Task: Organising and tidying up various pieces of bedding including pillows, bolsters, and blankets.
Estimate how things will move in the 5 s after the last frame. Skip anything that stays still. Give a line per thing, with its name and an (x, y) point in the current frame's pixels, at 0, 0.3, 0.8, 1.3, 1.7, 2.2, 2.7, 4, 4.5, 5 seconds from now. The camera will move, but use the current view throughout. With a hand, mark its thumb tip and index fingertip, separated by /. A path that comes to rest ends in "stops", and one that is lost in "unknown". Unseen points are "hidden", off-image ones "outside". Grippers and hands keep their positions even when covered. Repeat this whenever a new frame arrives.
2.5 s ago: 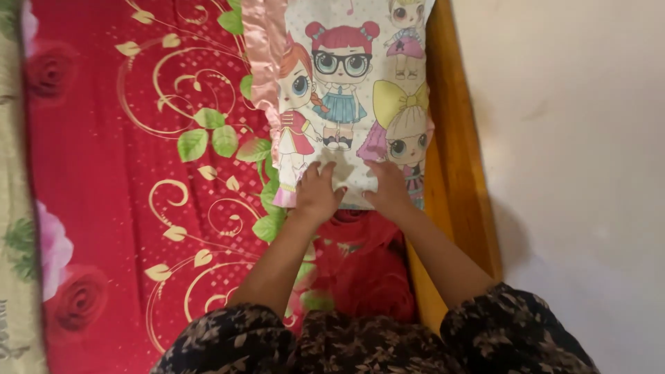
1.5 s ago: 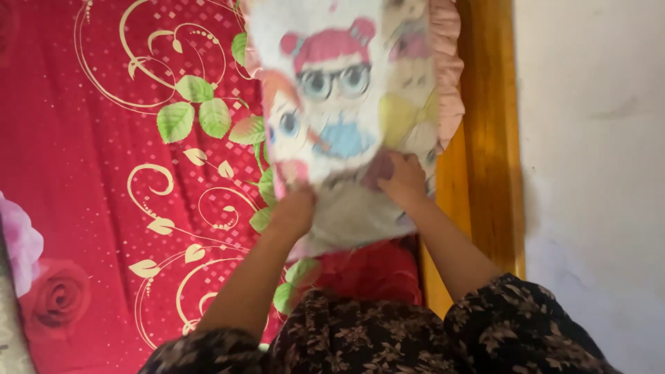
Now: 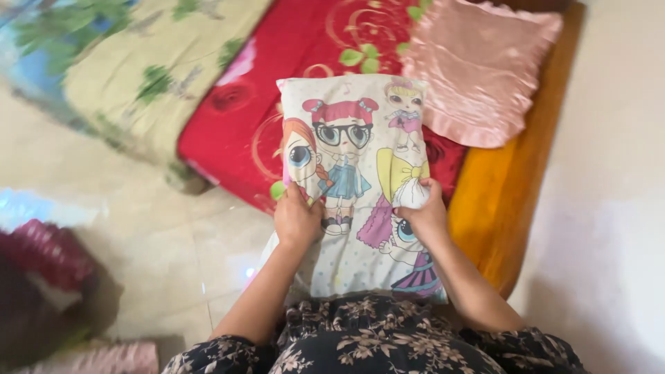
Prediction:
white cartoon doll pillow: (359, 187) (286, 207) (181, 336) outside outside stops
pink satin ruffled pillow: (480, 71) (480, 71) (480, 71) (480, 71) (480, 71) (480, 71) (480, 71) (480, 71) (480, 71) (423, 19)
left hand: (319, 201)/(300, 191) (238, 274)/(214, 280) outside outside outside outside (343, 260)/(335, 225) (392, 102)/(394, 81) (394, 88)/(393, 69) (381, 100)/(387, 85)
right hand: (397, 209)/(421, 182) (320, 236)/(330, 197) outside/(146, 356) outside outside outside (360, 259)/(347, 228) (405, 113)/(420, 82) (398, 86)/(413, 64) (400, 99)/(407, 78)

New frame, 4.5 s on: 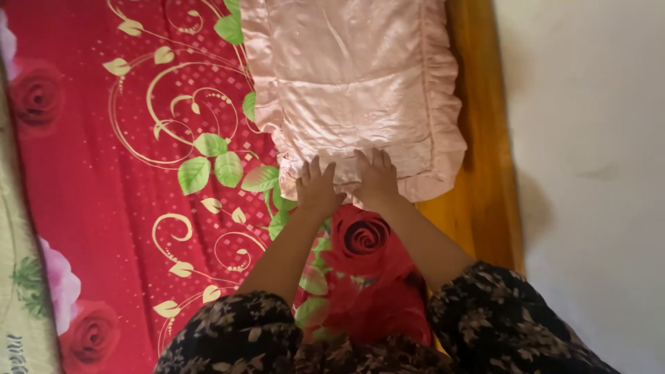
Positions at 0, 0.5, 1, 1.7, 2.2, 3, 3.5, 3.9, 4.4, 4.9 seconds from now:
pink satin ruffled pillow: (351, 78) (352, 88) (355, 164) (356, 192) (350, 281) outside outside outside outside outside
left hand: (343, 197)/(332, 162) (331, 182)/(331, 157) (334, 226)/(335, 216) (319, 237)/(297, 224) (313, 319)/(294, 305) outside outside outside outside outside
right hand: (348, 189)/(358, 148) (355, 176)/(355, 147) (359, 236)/(356, 226) (406, 218)/(426, 205) (396, 307)/(401, 286) outside outside outside outside outside

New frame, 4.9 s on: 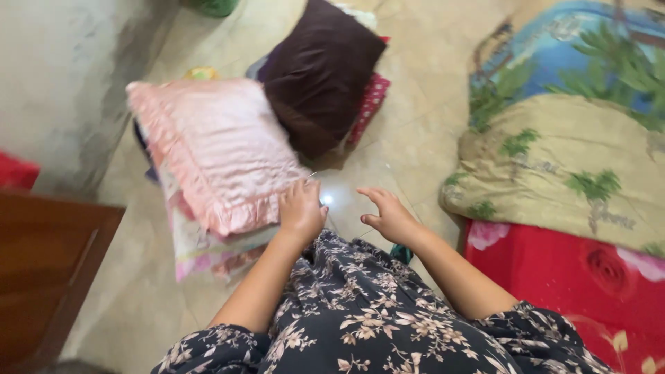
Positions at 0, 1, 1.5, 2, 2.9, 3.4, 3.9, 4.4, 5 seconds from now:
beige and blue palm-print blanket: (566, 135) (566, 135) (566, 135) (566, 135) outside outside outside outside outside
left hand: (325, 209)/(315, 183) (575, 175)/(596, 158) (618, 143)/(640, 138) (626, 150)/(639, 149) outside outside outside outside outside
right hand: (363, 221)/(359, 190) (584, 207)/(600, 190) (613, 177)/(632, 175) (560, 232)/(564, 236) (635, 184)/(627, 188) outside/(664, 131) outside outside outside

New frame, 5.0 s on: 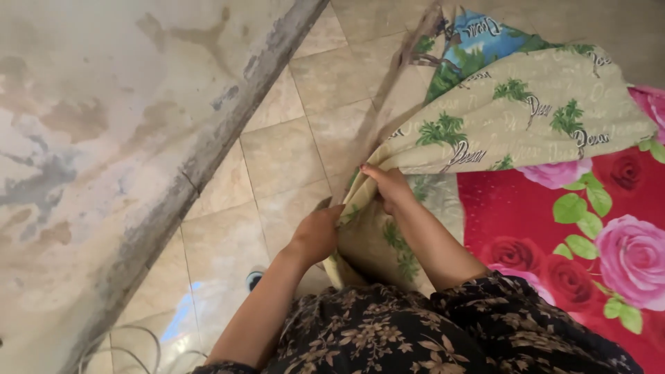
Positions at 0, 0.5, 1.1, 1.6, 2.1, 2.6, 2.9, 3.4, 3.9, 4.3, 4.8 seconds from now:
beige and blue palm-print blanket: (478, 125) (430, 129) (433, 113) (437, 97) (439, 102) (434, 122) (411, 113) (384, 113) (359, 131) (357, 129) (352, 127)
left hand: (329, 228)/(342, 206) (247, 173)/(269, 166) (248, 89)/(265, 82) (321, 10)/outside outside (407, 59)/(414, 69) (374, 33)/(378, 40) (324, 24)/(330, 32) (272, 36)/(283, 48) (276, 19)/(283, 30) (273, 25)/(283, 32)
right hand: (365, 166)/(369, 165) (314, 136)/(314, 144) (334, 75)/(343, 76) (353, 11)/(364, 8) (379, 15)/(401, 12) (379, 39)/(401, 53) (377, 55)/(395, 68) (342, 48)/(369, 53) (307, 98)/(328, 101) (302, 108)/(318, 108) (324, 61)/(331, 57)

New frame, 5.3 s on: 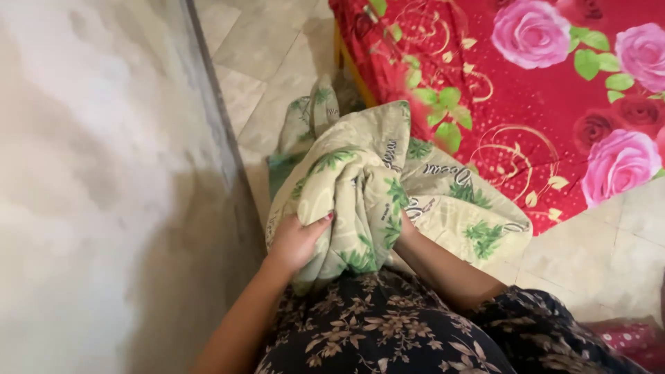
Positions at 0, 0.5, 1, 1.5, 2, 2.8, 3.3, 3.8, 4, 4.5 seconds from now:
beige and blue palm-print blanket: (359, 197) (319, 254) (334, 273) (368, 264) (355, 255) stops
red rose-print bed sheet: (530, 93) (530, 93) (530, 93) (530, 93) (530, 93) (530, 93) (530, 93) (530, 93) (530, 93) (566, 117)
left hand: (329, 220)/(329, 215) (257, 354)/(259, 339) (352, 371)/(339, 353) outside/(448, 368) outside outside outside (658, 331)/(638, 303) (596, 275)/(574, 254) (467, 207)/(442, 207)
right hand: (360, 176)/(344, 169) (321, 279)/(298, 274) (418, 317)/(390, 304) outside outside outside outside outside (664, 268)/(643, 255) (539, 198)/(525, 185)

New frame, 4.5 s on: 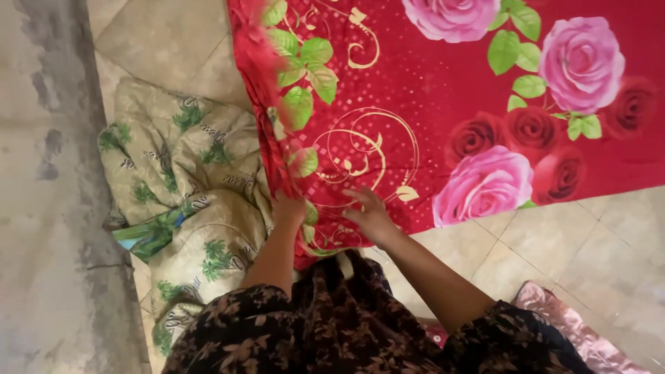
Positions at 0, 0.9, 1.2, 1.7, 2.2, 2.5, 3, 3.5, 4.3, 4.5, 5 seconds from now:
red rose-print bed sheet: (457, 114) (505, 120) (586, 147) outside outside outside outside outside outside outside outside
left hand: (303, 197)/(279, 190) (376, 266)/(366, 262) (417, 286)/(422, 279) (515, 310)/(487, 274) outside outside outside outside outside outside outside
right hand: (345, 212)/(345, 191) (353, 196)/(364, 158) (426, 217)/(411, 193) outside outside outside outside outside outside outside outside

